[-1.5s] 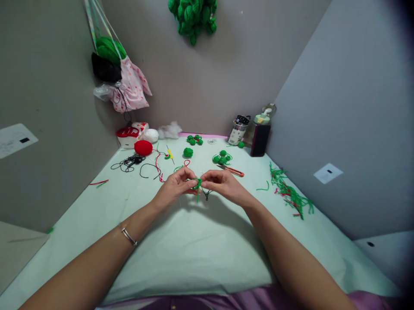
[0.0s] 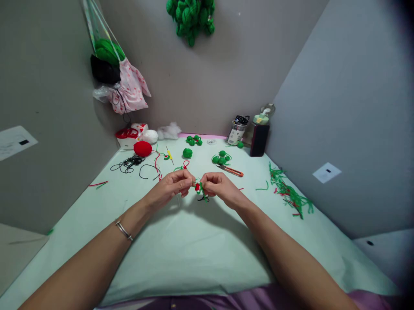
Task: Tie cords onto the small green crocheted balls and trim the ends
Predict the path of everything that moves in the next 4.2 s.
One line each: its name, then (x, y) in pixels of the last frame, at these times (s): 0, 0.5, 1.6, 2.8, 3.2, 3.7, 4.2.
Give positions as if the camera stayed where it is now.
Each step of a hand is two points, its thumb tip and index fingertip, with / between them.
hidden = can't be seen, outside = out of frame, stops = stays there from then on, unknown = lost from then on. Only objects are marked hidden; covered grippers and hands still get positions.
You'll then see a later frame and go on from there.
small green and red crocheted piece: (198, 187) (197, 184) (191, 177) (191, 176) (194, 178) stops
black cord threaded on a needle: (204, 198) (205, 197) (201, 196) (207, 188) (208, 191) (204, 190) (200, 188)
left hand: (194, 180)/(190, 187) (192, 182)/(194, 173) (193, 177)/(189, 176) (192, 174)/(187, 174) (193, 176)/(191, 177) stops
right hand: (204, 187)/(203, 190) (203, 185)/(201, 188) (197, 182)/(199, 187) (203, 180)/(200, 183) stops

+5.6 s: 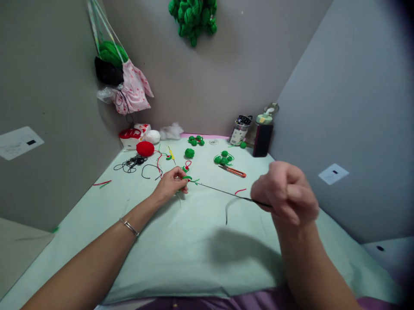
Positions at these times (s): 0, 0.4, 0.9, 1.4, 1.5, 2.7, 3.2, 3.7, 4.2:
small green and red crocheted piece: (188, 179) (193, 178) (197, 186) (195, 185) (195, 185) (189, 175) (194, 179) stops
black cord threaded on a needle: (230, 195) (203, 196) (198, 197) (197, 195) (196, 193) (200, 198) (198, 199) (198, 199) (195, 201)
left hand: (192, 181)/(185, 178) (194, 178)/(193, 176) (199, 185)/(201, 186) (198, 185)/(196, 185) (197, 183)/(195, 184) (191, 175)/(186, 175) (196, 179)/(191, 178) stops
right hand: (273, 181)/(269, 192) (213, 177)/(212, 177) (202, 186)/(200, 188) (203, 190)/(202, 191) (202, 191)/(200, 192) (208, 185)/(209, 190) (202, 185)/(201, 190) (202, 185)/(201, 191) (198, 186)/(201, 194)

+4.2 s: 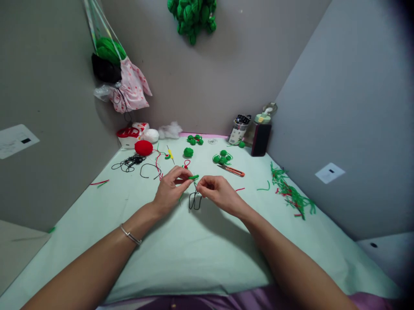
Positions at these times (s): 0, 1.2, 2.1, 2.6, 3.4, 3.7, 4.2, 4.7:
small green and red crocheted piece: (193, 178) (202, 187) (198, 182) (200, 182) (189, 171) (193, 172) (195, 174) (197, 178)
black cord threaded on a needle: (195, 200) (199, 196) (225, 177) (209, 186) (204, 187) (204, 182) (203, 182) (211, 189)
left hand: (194, 180)/(193, 179) (200, 188)/(199, 185) (197, 182)/(195, 177) (199, 183)/(199, 176) (189, 170)/(186, 173) (193, 172)/(190, 175) (194, 174)/(192, 176) (195, 179)/(194, 181)
right hand: (198, 185)/(200, 193) (208, 171)/(211, 174) (239, 153)/(242, 157) (203, 177)/(208, 180) (205, 174)/(200, 175) (206, 176)/(201, 179) (207, 178)/(203, 182) (207, 179)/(205, 184)

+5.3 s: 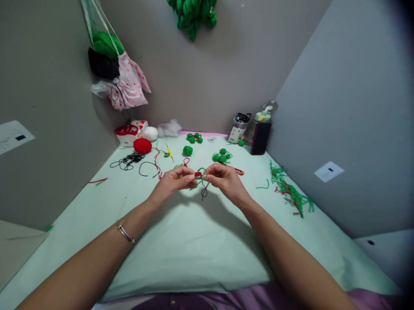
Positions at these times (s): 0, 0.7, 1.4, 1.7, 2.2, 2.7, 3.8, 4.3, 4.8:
small green and red crocheted piece: (198, 176) (196, 182) (197, 185) (198, 186) (204, 178) (211, 168) (196, 184) (194, 178) (192, 178)
black cord threaded on a needle: (204, 190) (201, 193) (195, 199) (194, 198) (190, 186) (203, 179) (218, 172) (231, 167) (202, 186)
left hand: (196, 175)/(194, 176) (196, 175)/(195, 177) (201, 183)/(201, 186) (201, 182)/(201, 186) (198, 175)/(198, 182) (193, 187)/(194, 181) (199, 183)/(198, 185) (197, 178)/(196, 177) (196, 176)/(193, 175)
right hand: (202, 176)/(205, 179) (205, 172)/(201, 173) (204, 174)/(204, 176) (199, 180)/(198, 182) (215, 163)/(214, 166) (222, 157)/(222, 159) (240, 150)/(244, 153) (256, 145)/(260, 148) (204, 180)/(204, 185)

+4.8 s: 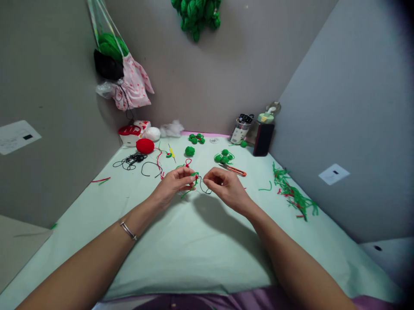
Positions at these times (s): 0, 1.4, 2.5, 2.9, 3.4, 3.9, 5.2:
black cord threaded on a needle: (204, 187) (205, 185) (234, 167) (208, 185) (204, 185) (204, 185) (203, 190)
right hand: (206, 181)/(206, 186) (202, 177)/(201, 177) (274, 142)/(272, 149) (216, 169)/(213, 172) (209, 177)/(206, 182) stops

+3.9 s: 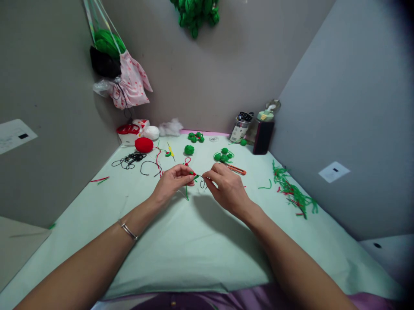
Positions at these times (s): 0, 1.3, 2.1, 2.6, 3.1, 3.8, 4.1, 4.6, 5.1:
black cord threaded on a needle: (203, 183) (202, 189) (200, 185) (201, 185) (202, 185) (202, 208) (202, 224) stops
orange thread snips: (235, 170) (235, 170) (235, 170) (235, 170) (235, 170) (235, 170) (231, 168) (223, 166) (206, 175)
left hand: (197, 176)/(193, 173) (198, 179)/(196, 176) (199, 177)/(196, 175) (199, 184)/(195, 180) (198, 182)/(193, 180) (194, 175)/(190, 174) stops
right hand: (207, 176)/(204, 182) (207, 177)/(206, 180) (207, 176)/(203, 175) (201, 182)/(197, 186) (209, 172)/(209, 180) (218, 225)/(213, 232) (230, 171)/(226, 169) (226, 164)/(220, 164) (203, 178)/(202, 174)

